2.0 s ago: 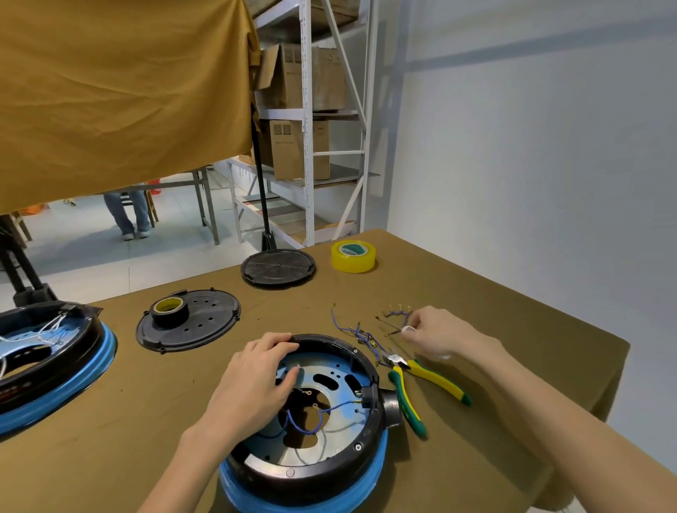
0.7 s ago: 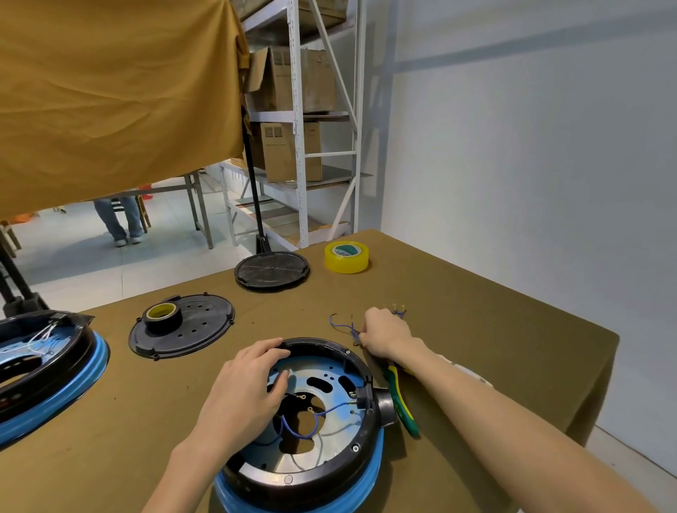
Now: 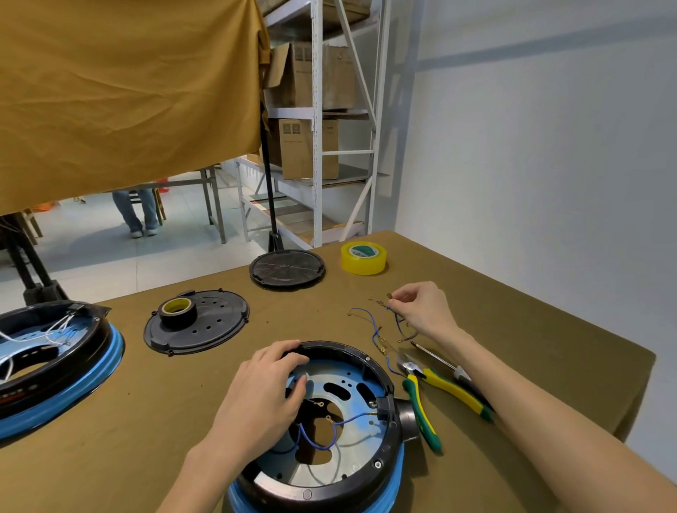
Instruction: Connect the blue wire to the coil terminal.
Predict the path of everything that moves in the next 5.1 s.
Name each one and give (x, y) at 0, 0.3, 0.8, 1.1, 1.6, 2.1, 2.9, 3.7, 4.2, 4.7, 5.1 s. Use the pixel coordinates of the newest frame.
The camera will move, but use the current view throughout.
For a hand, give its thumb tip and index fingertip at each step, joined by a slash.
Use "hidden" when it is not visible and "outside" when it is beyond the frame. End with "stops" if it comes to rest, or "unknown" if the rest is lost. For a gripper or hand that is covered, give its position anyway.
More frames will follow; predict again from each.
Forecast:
round black and blue cooker base with blue wiring: (319, 425) (319, 425) (319, 425) (319, 425) (319, 425) (319, 425) (319, 425) (319, 425) (319, 425) (318, 439) (320, 434)
short blue wire with terminals: (396, 314) (399, 331) (391, 340) (392, 335) (337, 357) (314, 362) (317, 364) (314, 375) (295, 372) (280, 376) (283, 369)
left hand: (306, 371)/(311, 353) (307, 372)/(312, 353) (308, 372)/(313, 357) (308, 371)/(314, 355) (309, 341)/(311, 353) (303, 357)/(304, 369) (304, 347)/(307, 362) (303, 360)/(303, 376) (284, 343)/(285, 364) (261, 352)/(270, 359) (265, 352)/(273, 357)
right hand: (388, 303)/(389, 304) (389, 323)/(391, 320) (399, 334)/(393, 330) (377, 316)/(376, 313) (319, 341)/(316, 342) (313, 358)/(311, 361) (330, 368)/(326, 375) (325, 382)/(325, 384) (305, 373)/(305, 382) (288, 372)/(279, 378) (287, 369)/(287, 381)

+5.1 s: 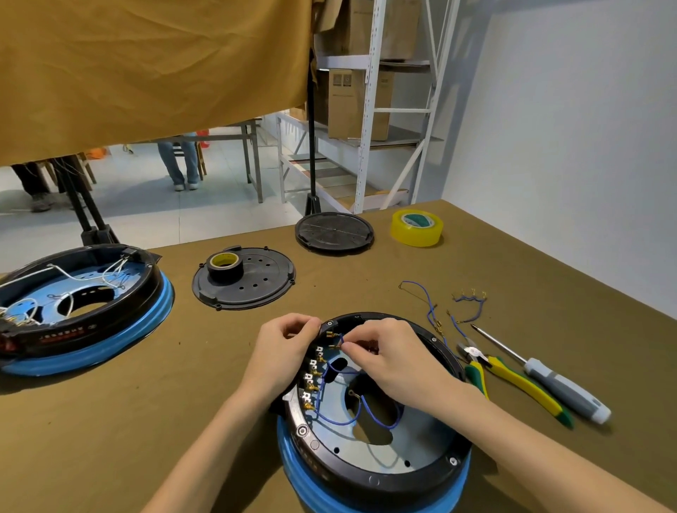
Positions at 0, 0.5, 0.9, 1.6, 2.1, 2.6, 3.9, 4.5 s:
short blue wire with terminals: (340, 341) (343, 354) (340, 360) (356, 358) (357, 357) (358, 358) hidden (341, 360)
left hand: (318, 319)/(326, 325) (320, 318)/(329, 326) (319, 318)/(327, 325) (320, 317)/(328, 325) (319, 316)/(328, 324) (319, 316)/(328, 324) (310, 343)/(312, 360) (310, 344)/(312, 355)
right hand: (344, 341)/(342, 353) (351, 350)/(339, 344) (331, 353)/(332, 364) (336, 357)/(336, 365) (337, 357)/(335, 363) (336, 356)/(334, 362) (323, 354)/(323, 357) (325, 372)/(332, 357)

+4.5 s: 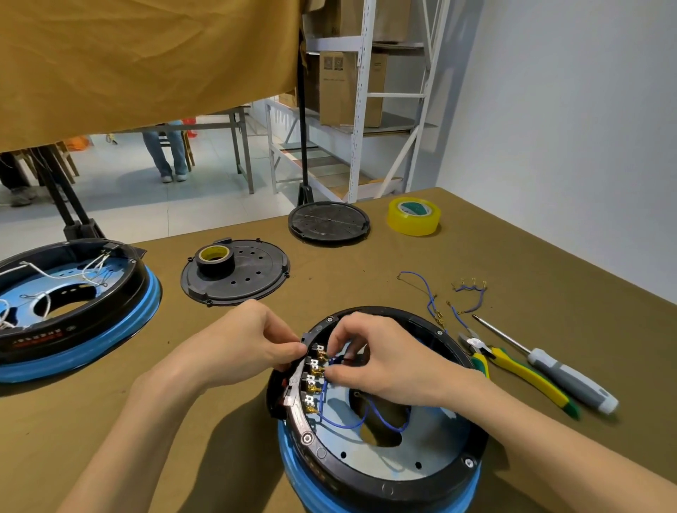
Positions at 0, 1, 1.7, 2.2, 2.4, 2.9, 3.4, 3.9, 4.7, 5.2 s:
left hand: (308, 341)/(310, 353) (309, 341)/(308, 347) (305, 349)/(300, 357) (305, 347)/(298, 367) (305, 347)/(300, 368) (308, 351)/(301, 352) (314, 348)/(296, 379) (321, 343)/(322, 352) (325, 342)/(324, 346) (324, 342)/(323, 355)
right hand: (325, 370)/(331, 355) (322, 366)/(328, 365) (318, 370)/(324, 370) (318, 367)/(324, 374) (315, 367)/(323, 374) (316, 367)/(319, 370) (317, 366)/(320, 369) (332, 349)/(332, 355) (343, 350)/(346, 357) (360, 349)/(342, 351)

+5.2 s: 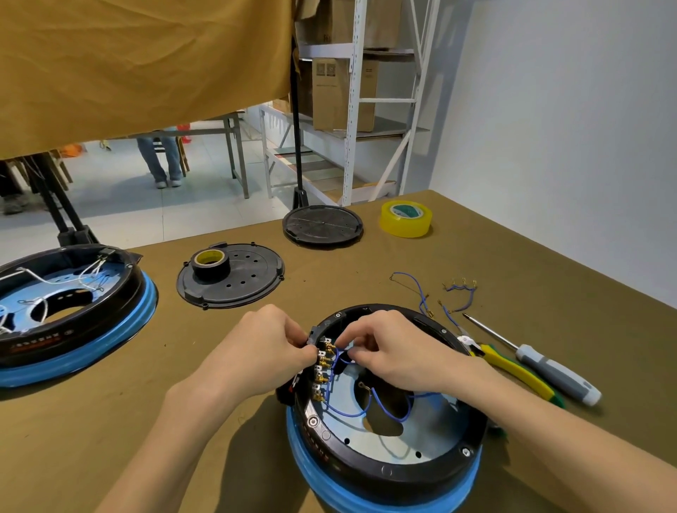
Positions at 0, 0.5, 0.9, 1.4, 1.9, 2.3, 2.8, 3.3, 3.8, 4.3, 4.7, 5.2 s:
short blue wire with terminals: (345, 353) (341, 354) (343, 352) (356, 353) (370, 360) stops
long curved blue wire with terminals: (416, 280) (416, 280) (416, 280) (416, 280) (416, 280) (416, 280) (416, 280) (416, 280) (411, 278) (430, 234) (400, 249) (385, 294)
left hand: (317, 341)/(317, 354) (317, 343)/(311, 363) (318, 342)/(318, 353) (322, 341)/(316, 313) (357, 354)/(354, 347) (358, 346)/(351, 345) (355, 345)/(347, 342) (355, 350)/(355, 346) (334, 330)/(344, 304) (340, 322)/(347, 304) (371, 308)/(383, 312) (339, 320)/(343, 317)
right hand: (353, 348)/(336, 349) (337, 357)/(333, 351) (341, 354)/(335, 356) (363, 356)/(354, 351) (384, 365)/(387, 368) (380, 362)/(383, 363) (377, 361)/(384, 362) (396, 332)/(390, 326) (416, 288)/(425, 297) (421, 246)/(412, 256) (385, 264)/(372, 271) (440, 246)/(424, 229)

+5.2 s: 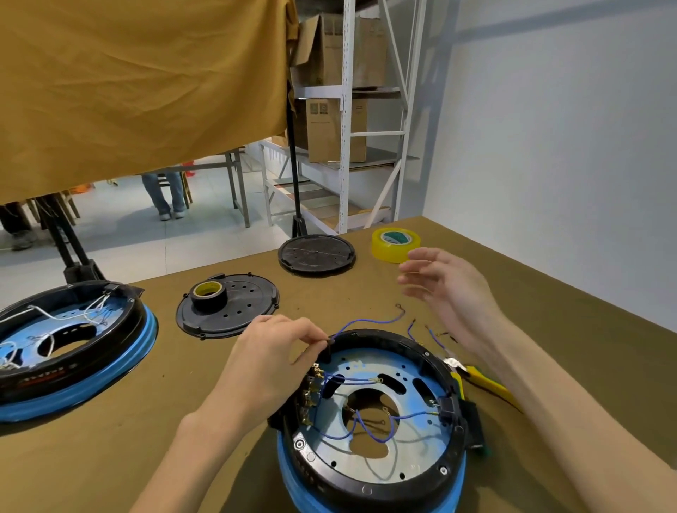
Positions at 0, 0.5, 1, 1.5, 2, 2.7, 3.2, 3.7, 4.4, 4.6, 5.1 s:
long curved blue wire with terminals: (367, 320) (365, 375) (382, 391) (365, 426) hidden hidden hidden hidden hidden hidden hidden
left hand: (325, 346)/(328, 344) (316, 354)/(322, 330) (305, 353)/(316, 341) (307, 350)/(319, 342) (297, 375)/(298, 371) (297, 376)/(288, 403) (298, 376)/(283, 408) (299, 378)/(292, 401) (299, 379)/(282, 413) (299, 379)/(282, 413) (298, 382)/(275, 418)
right hand: (418, 273)/(402, 258) (328, 354)/(327, 365) (331, 339)/(332, 355) (327, 390)/(332, 406) (318, 390)/(324, 406) (314, 394)/(324, 413) (311, 394)/(327, 408) (310, 398)/(315, 404) (305, 400)/(312, 407) stops

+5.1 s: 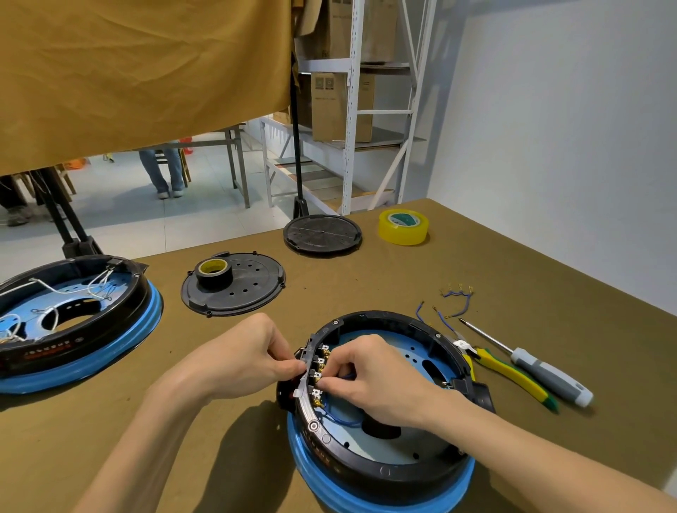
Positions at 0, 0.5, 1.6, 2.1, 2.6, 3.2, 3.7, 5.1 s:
round black and blue cooker base with blue wiring: (382, 409) (383, 412) (383, 402) (347, 380) (346, 380) (356, 381) (356, 381) (348, 382)
short blue wire with terminals: (442, 319) (442, 319) hidden (438, 301) (424, 280) (359, 293) (360, 313) (317, 354)
left hand: (310, 360)/(289, 395) (317, 362)/(295, 396) (332, 332)/(331, 327) (300, 315)/(298, 315) (298, 316)/(294, 314) (357, 299)/(358, 283) (359, 318)/(363, 299) (281, 312)/(293, 315)
right hand: (317, 379)/(324, 387) (318, 378)/(324, 385) (430, 289)/(426, 293) (444, 303)/(437, 310) (412, 259)/(406, 259) (358, 304)/(348, 301) (364, 323)/(359, 318) (306, 354)/(311, 360)

